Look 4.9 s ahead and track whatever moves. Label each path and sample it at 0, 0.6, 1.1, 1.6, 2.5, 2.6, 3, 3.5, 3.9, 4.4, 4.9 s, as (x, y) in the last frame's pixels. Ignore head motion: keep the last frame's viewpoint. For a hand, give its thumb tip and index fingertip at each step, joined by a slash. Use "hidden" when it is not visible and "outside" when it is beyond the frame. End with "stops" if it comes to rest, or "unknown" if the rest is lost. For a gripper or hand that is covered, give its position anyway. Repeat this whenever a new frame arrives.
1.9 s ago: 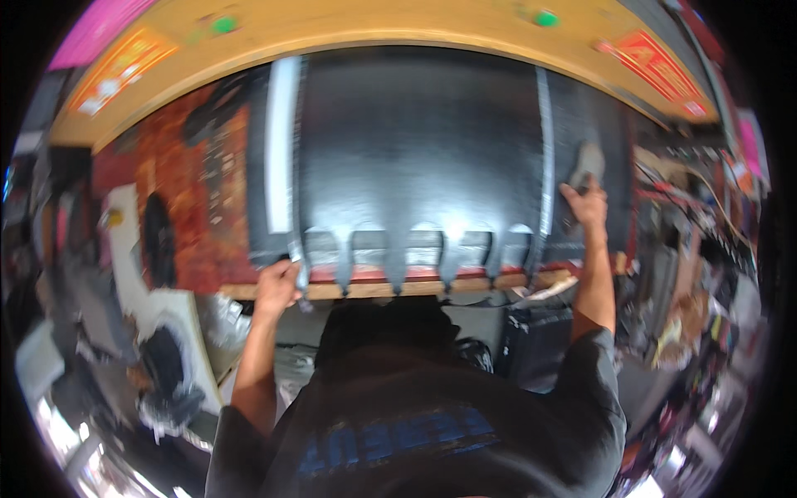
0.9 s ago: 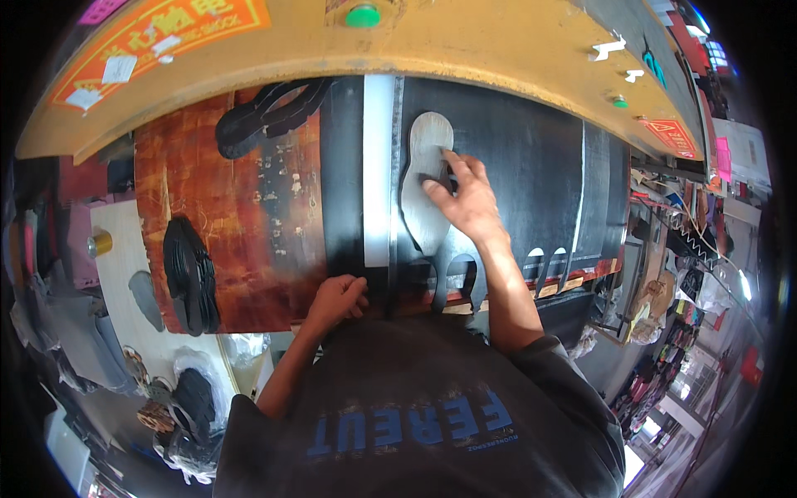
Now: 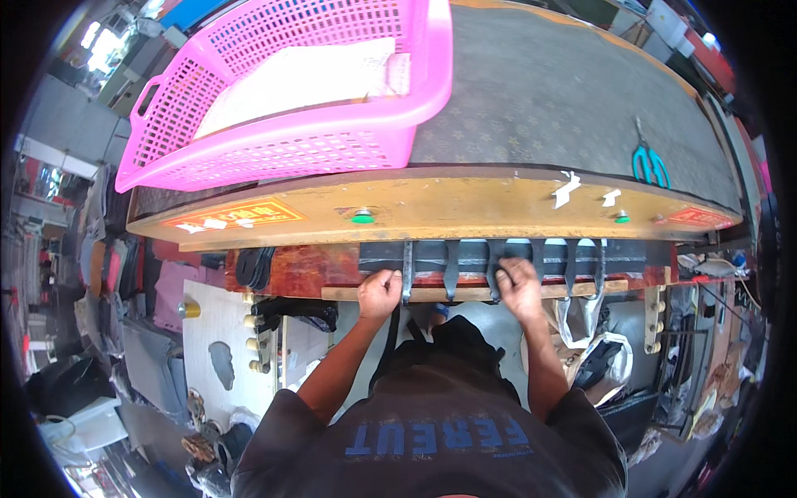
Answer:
grey sole-shaped cutting die: (441, 251) (441, 251) (448, 273) (486, 280) hidden hidden hidden (476, 292) (517, 321) (519, 277) (526, 278)
black rubber sheet with cutouts: (498, 253) (499, 259) (509, 303) (509, 303) (512, 264) (512, 266) (497, 269) (519, 308) (519, 308) (492, 287) (510, 258)
red sliding press board with wooden handle: (448, 264) (455, 280) (452, 317) (452, 317) (468, 275) (465, 276) (461, 287) (461, 339) (461, 339) (464, 307) (471, 271)
left hand: (398, 273)/(391, 284) (400, 303)/(397, 313) (417, 371)/(420, 353) (418, 374)/(421, 355) (434, 300)/(432, 293) (434, 300)/(432, 293) (436, 325)/(433, 312) (413, 369)/(413, 355) (405, 386)/(407, 377) (421, 347)/(422, 338) (457, 291)/(451, 288)
right hand: (506, 269)/(510, 257) (489, 311)/(495, 306) (440, 321)/(444, 283) (473, 323)/(479, 296) (496, 294)/(502, 282) (495, 291)/(500, 282) (495, 313)/(501, 302) (460, 324)/(467, 293) (508, 344)/(516, 319) (499, 294)/(518, 262) (574, 256)/(589, 238)

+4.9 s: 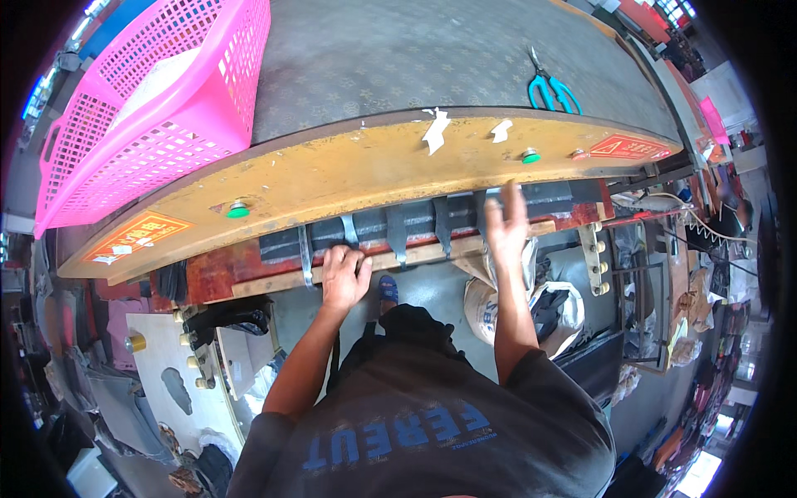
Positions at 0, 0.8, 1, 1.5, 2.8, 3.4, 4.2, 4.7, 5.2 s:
grey sole-shaped cutting die: (417, 234) (426, 226) (426, 226) (459, 281) (487, 207) (487, 207) (487, 207) (487, 207) (483, 224)
black rubber sheet with cutouts: (417, 218) (410, 227) (417, 256) (426, 287) (428, 227) (419, 221) (431, 231) (457, 228) (477, 284)
red sliding press board with wooden handle: (374, 237) (373, 251) (380, 266) (387, 307) (406, 253) (404, 242) (414, 259) (442, 260) (465, 302)
left hand: (367, 261)/(360, 259) (369, 290)/(362, 289) (367, 312)/(364, 311) (381, 371)/(379, 372) (409, 299)/(399, 297) (400, 263)/(391, 256) (397, 267)/(389, 260) (401, 276)/(389, 278) (410, 287)/(404, 305)
right hand: (484, 202)/(499, 182) (444, 276)/(448, 261) (440, 267)/(456, 239) (465, 299)/(470, 270) (534, 197)/(555, 174) (490, 210)/(500, 189) (483, 223)/(485, 205) (473, 264)/(473, 260) (453, 260)/(464, 228)

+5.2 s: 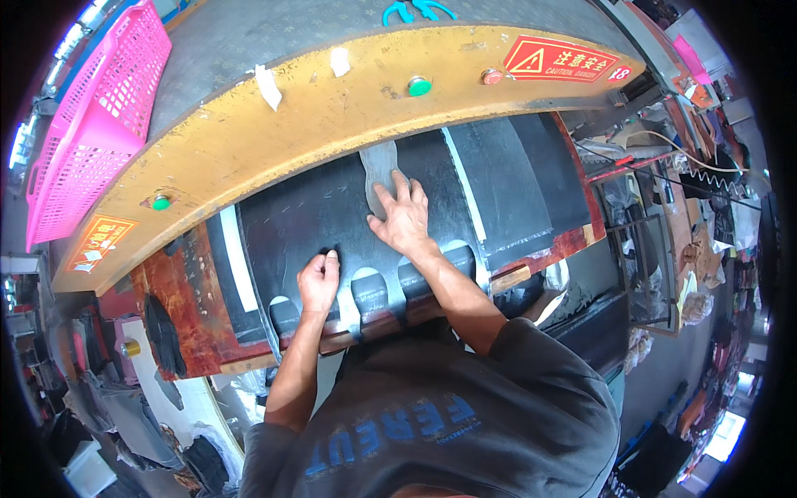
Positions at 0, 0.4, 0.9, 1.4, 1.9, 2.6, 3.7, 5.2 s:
grey sole-shaped cutting die: (381, 174) (438, 190) (429, 168) hidden hidden (415, 147) (529, 216) (529, 216)
black rubber sheet with cutouts: (355, 218) (355, 218) (353, 213) (349, 173) (342, 174) (352, 201) (358, 243) (374, 226)
red sliding press board with wooden handle: (330, 237) (330, 237) (331, 231) (327, 196) (318, 198) (330, 228) (343, 258) (343, 258)
left hand: (332, 253)/(330, 273) (352, 297)/(344, 315) (350, 280)/(343, 291) (366, 242)/(356, 231) (357, 209)/(344, 198) (326, 268)/(317, 256) (284, 335)/(292, 341) (322, 326)/(329, 334)
right hand: (373, 221)/(379, 186) (447, 234)/(450, 205) (436, 212)/(449, 184) (402, 137)/(422, 99) (399, 187)/(399, 174) (410, 175)/(421, 147) (508, 255)/(507, 263) (359, 322)/(319, 310)

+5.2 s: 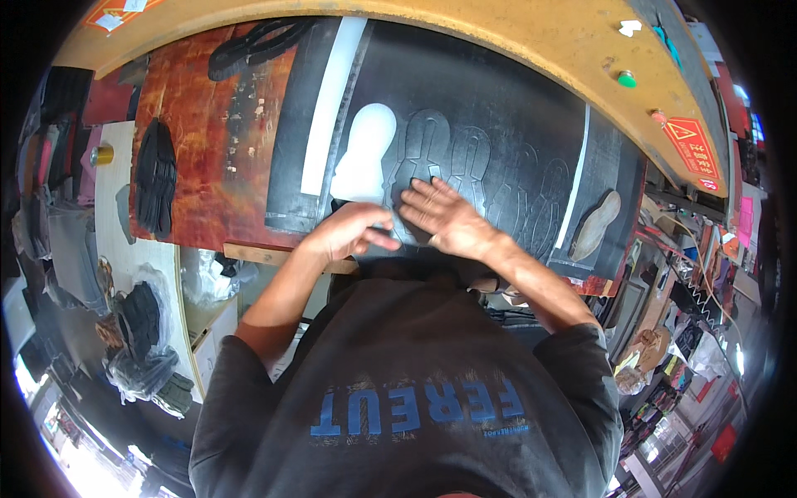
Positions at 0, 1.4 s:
black cut-out sole pieces: (421, 168) (463, 187)
left hand: (388, 212)/(386, 223) (429, 214)/(424, 230)
right hand: (436, 228)/(405, 195) (464, 228)/(444, 200)

